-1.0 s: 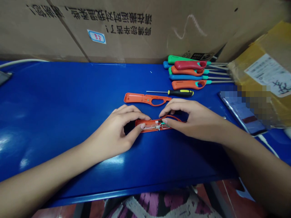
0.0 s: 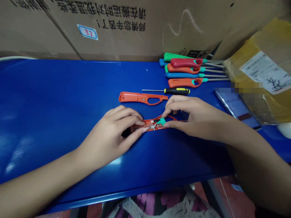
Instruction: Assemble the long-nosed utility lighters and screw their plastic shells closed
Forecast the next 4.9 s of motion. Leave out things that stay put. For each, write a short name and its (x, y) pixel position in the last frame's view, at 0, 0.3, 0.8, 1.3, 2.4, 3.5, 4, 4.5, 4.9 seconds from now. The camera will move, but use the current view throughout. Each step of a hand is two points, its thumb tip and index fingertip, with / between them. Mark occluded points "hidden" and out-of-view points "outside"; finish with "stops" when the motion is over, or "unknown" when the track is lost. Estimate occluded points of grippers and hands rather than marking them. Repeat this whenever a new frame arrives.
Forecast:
orange lighter body with green trigger and metal nozzle: (154, 125) (154, 125) (154, 126) (153, 125) (151, 127) (143, 128) (143, 128) (150, 127) (150, 127)
left hand: (145, 130)/(145, 127) (145, 131)/(146, 127) (146, 131)/(146, 128) (147, 131)/(146, 128) (140, 130)/(147, 127) (140, 135)/(146, 124) (142, 132)/(147, 120) (137, 130)/(146, 115) (138, 131)/(146, 114)
right hand: (166, 124)/(164, 120) (167, 124)/(164, 121) (169, 123)/(165, 124) (163, 121)/(161, 122) (157, 122)/(158, 123) (152, 132)/(142, 129) (149, 131)/(141, 132) (155, 125)/(152, 117) (157, 118)/(156, 118)

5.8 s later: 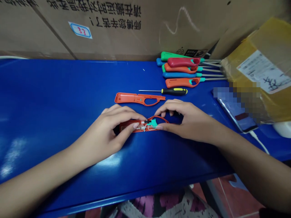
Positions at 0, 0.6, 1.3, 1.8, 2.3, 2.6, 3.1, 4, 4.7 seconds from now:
left hand: (138, 125)/(146, 122) (132, 127)/(150, 129) (131, 129)/(151, 127) (132, 128)/(151, 126) (132, 129)/(151, 126) (131, 129)/(150, 127) (131, 129)/(149, 127) (130, 131)/(153, 127) (132, 132)/(154, 127)
right hand: (158, 126)/(156, 118) (162, 127)/(156, 118) (168, 125)/(164, 127) (167, 125)/(163, 126) (166, 124)/(163, 126) (167, 125)/(166, 126) (161, 126)/(157, 126) (165, 124)/(163, 127) (170, 129)/(172, 137)

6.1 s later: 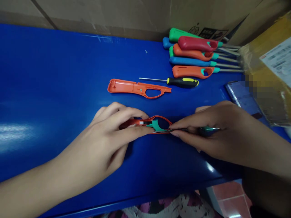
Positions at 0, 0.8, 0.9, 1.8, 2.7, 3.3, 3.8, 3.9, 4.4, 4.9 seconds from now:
left hand: (128, 133)/(159, 132) (139, 135)/(157, 135) (139, 136)/(159, 135) (139, 134)/(157, 134) (140, 136)/(157, 135) (141, 136)/(157, 135) (139, 140)/(162, 135) (140, 140)/(160, 135) (141, 139)/(161, 137) (141, 143)/(162, 134)
right hand: (177, 131)/(170, 133) (177, 135)/(176, 144) (178, 134)/(178, 143) (184, 171)/(167, 136) (187, 163)/(168, 134) (180, 155)/(167, 139) (182, 147)/(173, 141) (183, 141)/(174, 141) (174, 129)/(170, 129) (174, 126)/(168, 128)

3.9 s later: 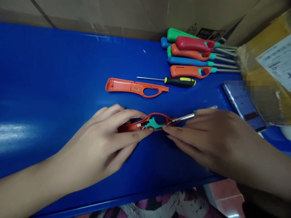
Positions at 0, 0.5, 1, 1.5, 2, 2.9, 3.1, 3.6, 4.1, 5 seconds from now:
orange lighter body with green trigger and metal nozzle: (147, 124) (146, 124) (147, 124) (150, 129) (147, 122) (147, 118) (143, 120) (142, 122) (138, 124) (140, 127)
left hand: (136, 136)/(156, 132) (137, 136)/(156, 134) (137, 140)/(157, 131) (136, 136)/(159, 128) (128, 133)/(152, 126) (142, 153)/(145, 116) (119, 116)/(126, 106) (123, 118)/(125, 115) (125, 123)/(130, 116) (127, 124)/(131, 118)
right hand: (177, 138)/(170, 139) (169, 126)/(165, 126) (169, 123)/(163, 125) (174, 119)/(171, 117) (171, 120)/(175, 122) (174, 116)/(177, 119) (175, 117)/(178, 119) (174, 117)/(179, 120) (171, 117)/(175, 122) (174, 116)/(177, 122)

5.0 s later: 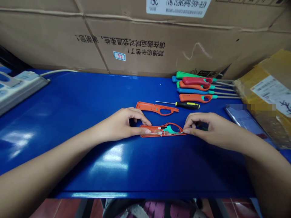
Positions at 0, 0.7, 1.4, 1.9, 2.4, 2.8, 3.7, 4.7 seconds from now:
orange plastic half shell cover: (156, 108) (156, 108) (158, 107) (168, 111) (166, 121) (164, 129) (164, 130) (162, 124)
left hand: (151, 130)/(152, 127) (149, 129)/(152, 126) (146, 112)/(142, 109) (152, 120)/(151, 108) (153, 131)/(157, 120) (151, 137)/(152, 129) (153, 138)/(153, 132) (152, 131)/(154, 124)
right hand: (184, 128)/(186, 133) (183, 130)/(186, 133) (179, 118)/(180, 104) (192, 112)/(192, 109) (190, 119)/(189, 116) (190, 130)/(185, 130) (190, 133)/(190, 134) (183, 127)/(181, 125)

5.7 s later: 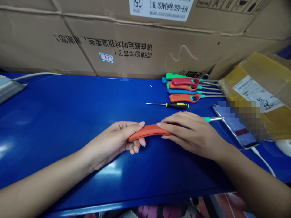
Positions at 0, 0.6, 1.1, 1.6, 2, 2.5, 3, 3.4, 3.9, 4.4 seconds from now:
orange lighter body with green trigger and metal nozzle: (154, 133) (157, 133) (155, 126) (156, 121) (156, 127) (157, 131) (154, 129) (154, 130) (154, 130) (160, 134)
orange plastic half shell cover: (153, 129) (156, 131) (155, 127) (156, 124) hidden hidden hidden hidden hidden hidden
black and yellow screwdriver: (172, 105) (172, 105) (172, 105) (172, 105) (172, 105) (172, 105) (172, 102) (171, 101) (169, 100) (186, 99)
tiny silver screw: (151, 86) (151, 86) (151, 86) (151, 86) (151, 86) (151, 86) (151, 86) (151, 86) (150, 86) (146, 112)
left hand: (146, 120)/(147, 138) (149, 141)/(152, 132) (144, 133)/(146, 125) (145, 126)/(146, 118) (145, 131)/(144, 121) (147, 134)/(147, 128) (141, 134)/(145, 124) (142, 135)/(146, 125) (143, 135)/(147, 125) (149, 146)/(150, 131)
right hand: (166, 136)/(160, 127) (162, 135)/(160, 130) (171, 125)/(169, 126) (178, 120)/(174, 120) (163, 135)/(160, 124) (164, 123)/(161, 120) (175, 107)/(175, 106) (170, 104)/(172, 105) (167, 105)/(171, 105) (198, 88)/(191, 95)

